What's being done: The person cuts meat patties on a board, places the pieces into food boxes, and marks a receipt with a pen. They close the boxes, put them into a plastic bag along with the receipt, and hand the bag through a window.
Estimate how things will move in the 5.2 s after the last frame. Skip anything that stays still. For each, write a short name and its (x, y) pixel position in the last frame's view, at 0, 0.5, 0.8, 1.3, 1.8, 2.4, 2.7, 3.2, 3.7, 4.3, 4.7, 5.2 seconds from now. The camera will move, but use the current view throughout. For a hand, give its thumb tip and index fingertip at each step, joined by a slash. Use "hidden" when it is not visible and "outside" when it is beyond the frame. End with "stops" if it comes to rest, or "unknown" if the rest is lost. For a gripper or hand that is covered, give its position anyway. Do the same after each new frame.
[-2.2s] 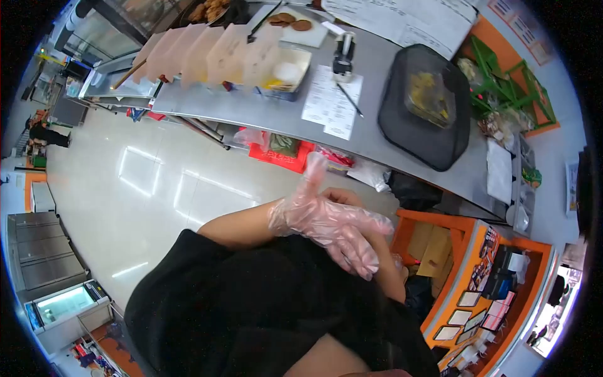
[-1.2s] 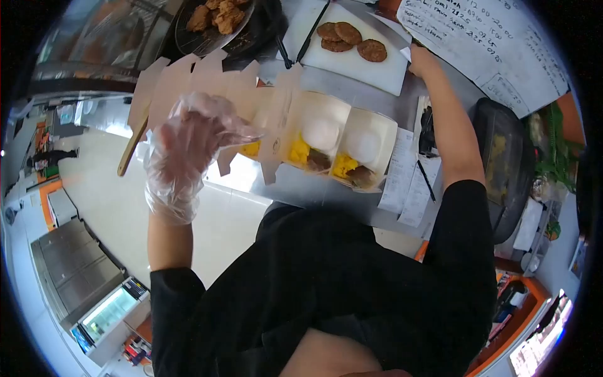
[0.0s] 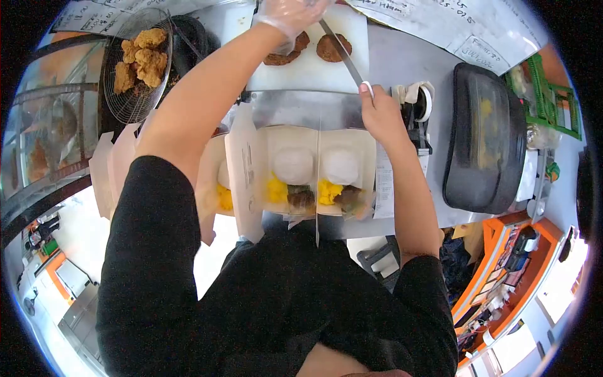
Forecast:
large knife with white handle: (347, 58) (351, 59) (354, 55) (378, 50) (394, 58) (355, 59) (352, 63) (350, 62) (341, 67) (351, 56) (349, 64) (342, 61)
round brown meat patty: (301, 41) (301, 41) (301, 41) (302, 37) (339, 48) (320, 52) stops
left hand: (341, 5)/(329, 4) (353, 18)/(346, 12) (353, 9)/(343, 7) (300, 50)/(290, 32) (330, 63)/(343, 34) (357, 7)/outside (352, 17)/(347, 12) (348, 17)/(345, 12) (341, 22)/(338, 10) (357, 10)/(345, 6) (350, 14)/(340, 10) (342, 14)/(337, 8)
right hand: (364, 86)/(370, 99) (365, 81)/(371, 97) (370, 79)/(376, 95) (394, 83)/(388, 98) (404, 91)/(392, 105) (370, 79)/(376, 95) (364, 82)/(375, 96) (359, 84)/(373, 95) (354, 90)/(368, 100) (368, 82)/(378, 97) (363, 85)/(374, 97) (358, 85)/(372, 96)

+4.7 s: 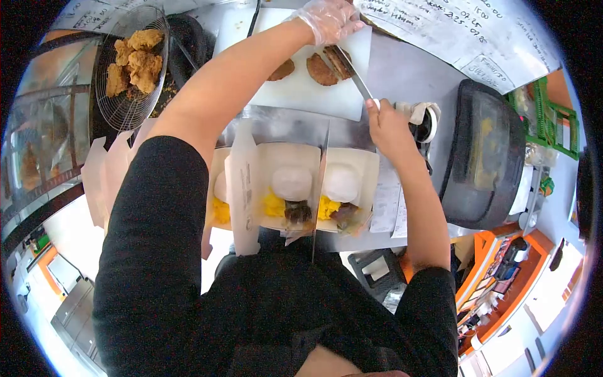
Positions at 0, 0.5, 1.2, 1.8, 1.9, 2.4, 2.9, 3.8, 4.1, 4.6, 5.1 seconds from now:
large knife with white handle: (356, 79) (349, 74) (331, 82) (333, 81) (334, 81) (360, 64) (449, 138) (462, 176) (461, 183) (462, 166) (444, 141)
round brown meat patty: (329, 69) (329, 69) (329, 69) (329, 69) (329, 69) (329, 69) (336, 69) (359, 164) (347, 167) stops
round brown meat patty: (329, 66) (329, 66) (329, 66) (329, 66) (329, 66) (329, 66) (336, 66) (359, 162) (346, 164) stops
left hand: (361, 24)/(350, 18) (352, 24)/(348, 17) (330, 29)/(328, 19) (325, 42)/(318, 37) (327, 35)/(320, 31) outside (316, 71)/(353, 64) (343, 177)/(355, 152) (367, 140)/(373, 92) (270, 81)/(264, 45) (264, 75)/(270, 47)
right hand: (369, 103)/(378, 114) (362, 101)/(375, 112) (350, 106)/(362, 119) (346, 104)/(361, 111) (344, 105)/(360, 112) (381, 98)/(374, 116) (445, 192)/(424, 197) (449, 225)/(428, 222) (449, 232)/(428, 231) (450, 221)/(429, 219) (439, 206)/(419, 205)

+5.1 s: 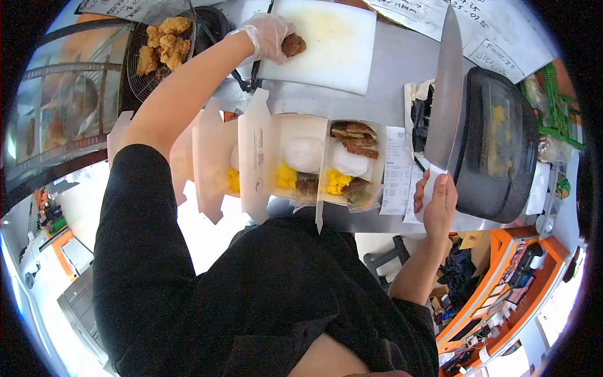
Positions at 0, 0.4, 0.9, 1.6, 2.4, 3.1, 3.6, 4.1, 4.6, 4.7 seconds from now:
large knife with white handle: (446, 108) (444, 109) (409, 84) (400, 81) (370, 53) (344, 50) (347, 56) (345, 47) (348, 36) (350, 34)
round brown meat patty: (293, 43) (321, 41) (332, 41) (330, 19) (325, 39) stops
round brown meat patty: (294, 48) (322, 46) (326, 45) (330, 44) hidden hidden hidden hidden hidden hidden
left hand: (281, 58)/(286, 34) (311, 50)/(320, 29) (315, 56)/(325, 13) (331, 35)/(322, 18) outside (349, 4)/(341, 3) (341, 5)/(344, 3) outside outside outside
right hand: (445, 172)/(426, 176) (443, 173)/(424, 177) (416, 133)/(410, 152) (410, 130)/(403, 151) (389, 90)/(391, 108) (359, 66)/(373, 81) (354, 74)/(372, 83) (354, 63)/(372, 77) (363, 50)/(380, 66) (366, 49)/(381, 65)

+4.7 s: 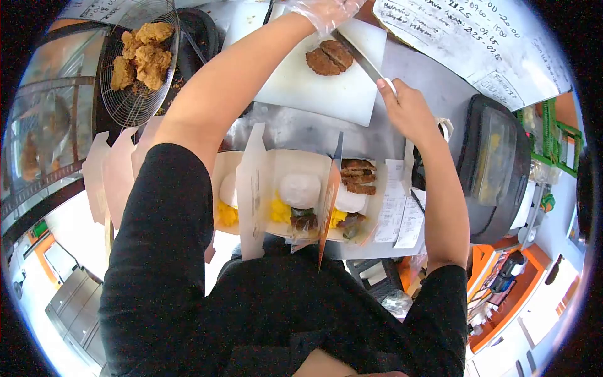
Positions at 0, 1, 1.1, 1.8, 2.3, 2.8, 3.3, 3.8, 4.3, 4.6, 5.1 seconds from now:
large knife with white handle: (362, 59) (389, 61) (387, 62) (382, 65) (356, 62) (391, 52) (383, 53) (356, 59) (355, 64) (357, 67) (355, 69)
left hand: outside (343, 33)/(325, 26) (344, 65)/(321, 51) (348, 54)/(327, 37) (355, 18)/(344, 10) (341, 48)/(338, 30) (336, 53)/(336, 42) (357, 12)/(349, 9) (353, 15)/(344, 13) (346, 22)/(349, 15) (338, 23)/(344, 8)
right hand: (379, 81)/(390, 97) (399, 95)/(400, 116) (400, 99)/(400, 119) (396, 101)/(399, 119) (373, 83)/(385, 102) (405, 85)/(402, 105) (400, 89)/(399, 110) (375, 77)/(387, 95) (373, 81)/(386, 97) (366, 84)/(381, 96) (364, 85)/(381, 97)

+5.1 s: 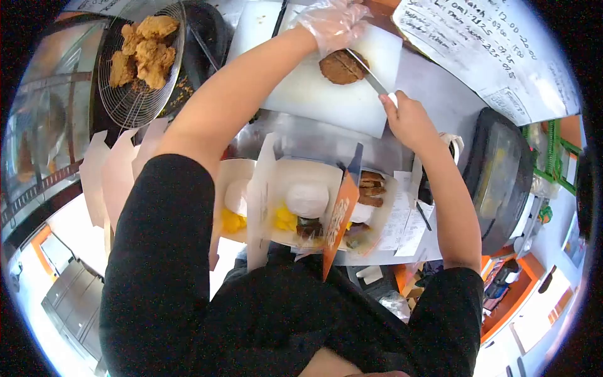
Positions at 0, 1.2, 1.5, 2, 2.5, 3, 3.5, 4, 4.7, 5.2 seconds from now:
large knife with white handle: (371, 77) (353, 85) (353, 85) (352, 78) (485, 149) (471, 200) (475, 195) (479, 201) (466, 204) (458, 206)
round brown meat patty: (344, 66) (344, 66) (344, 66) (344, 66) (351, 75) (349, 64) (335, 64) (341, 79) (314, 207) (314, 207)
round brown meat patty: hidden (344, 66) (344, 66) (344, 66) (350, 77) (348, 65) (334, 67) (340, 82) (315, 206) (315, 206)
left hand: (356, 27)/(363, 12) (342, 29)/(338, 6) (348, 34)/(354, 10) outside (333, 84)/(387, 58) (337, 76)/(355, 56) (342, 75)/(342, 54) (336, 87)/(341, 80) (337, 197)/(336, 167) (277, 195)/(277, 184)
right hand: (380, 96)/(395, 108) (365, 106)/(378, 115) (365, 106)/(377, 118) (372, 112)/(374, 124) (469, 211)/(446, 207) (449, 248)/(428, 242) (451, 247)/(432, 239) (455, 251)/(436, 241) (446, 253)/(427, 246) (441, 256)/(422, 249)

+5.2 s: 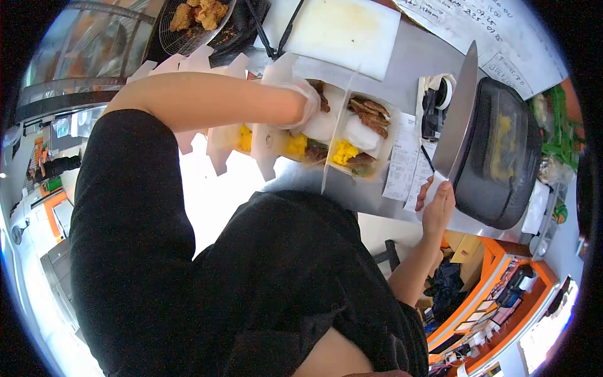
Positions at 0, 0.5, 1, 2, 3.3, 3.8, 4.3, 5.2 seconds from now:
large knife with white handle: (457, 126) (452, 129) (447, 128) (423, 95) hidden hidden hidden hidden
round brown meat patty: (319, 95) (319, 102) (327, 109) (313, 100) (313, 100) (313, 100) hidden hidden
round brown meat patty: (320, 98) (319, 104) (328, 111) (313, 102) (313, 102) (313, 102) hidden hidden
black pen: (428, 158) (428, 158) (428, 158) (428, 158) (428, 158) (433, 161) (454, 196) (446, 195)
left hand: (291, 118)/(293, 111) (311, 97)/(312, 88) (311, 107)/(326, 104) (309, 95)/(320, 75) (280, 207)/(283, 190) (404, 226)/(413, 211) stops
right hand: (449, 180)/(429, 181) (445, 183)/(427, 185) (441, 183)/(426, 186) (429, 138)/(431, 134) (385, 208)/(396, 192) (435, 178)/(439, 173) (441, 189)/(443, 184) (431, 192)/(437, 191)

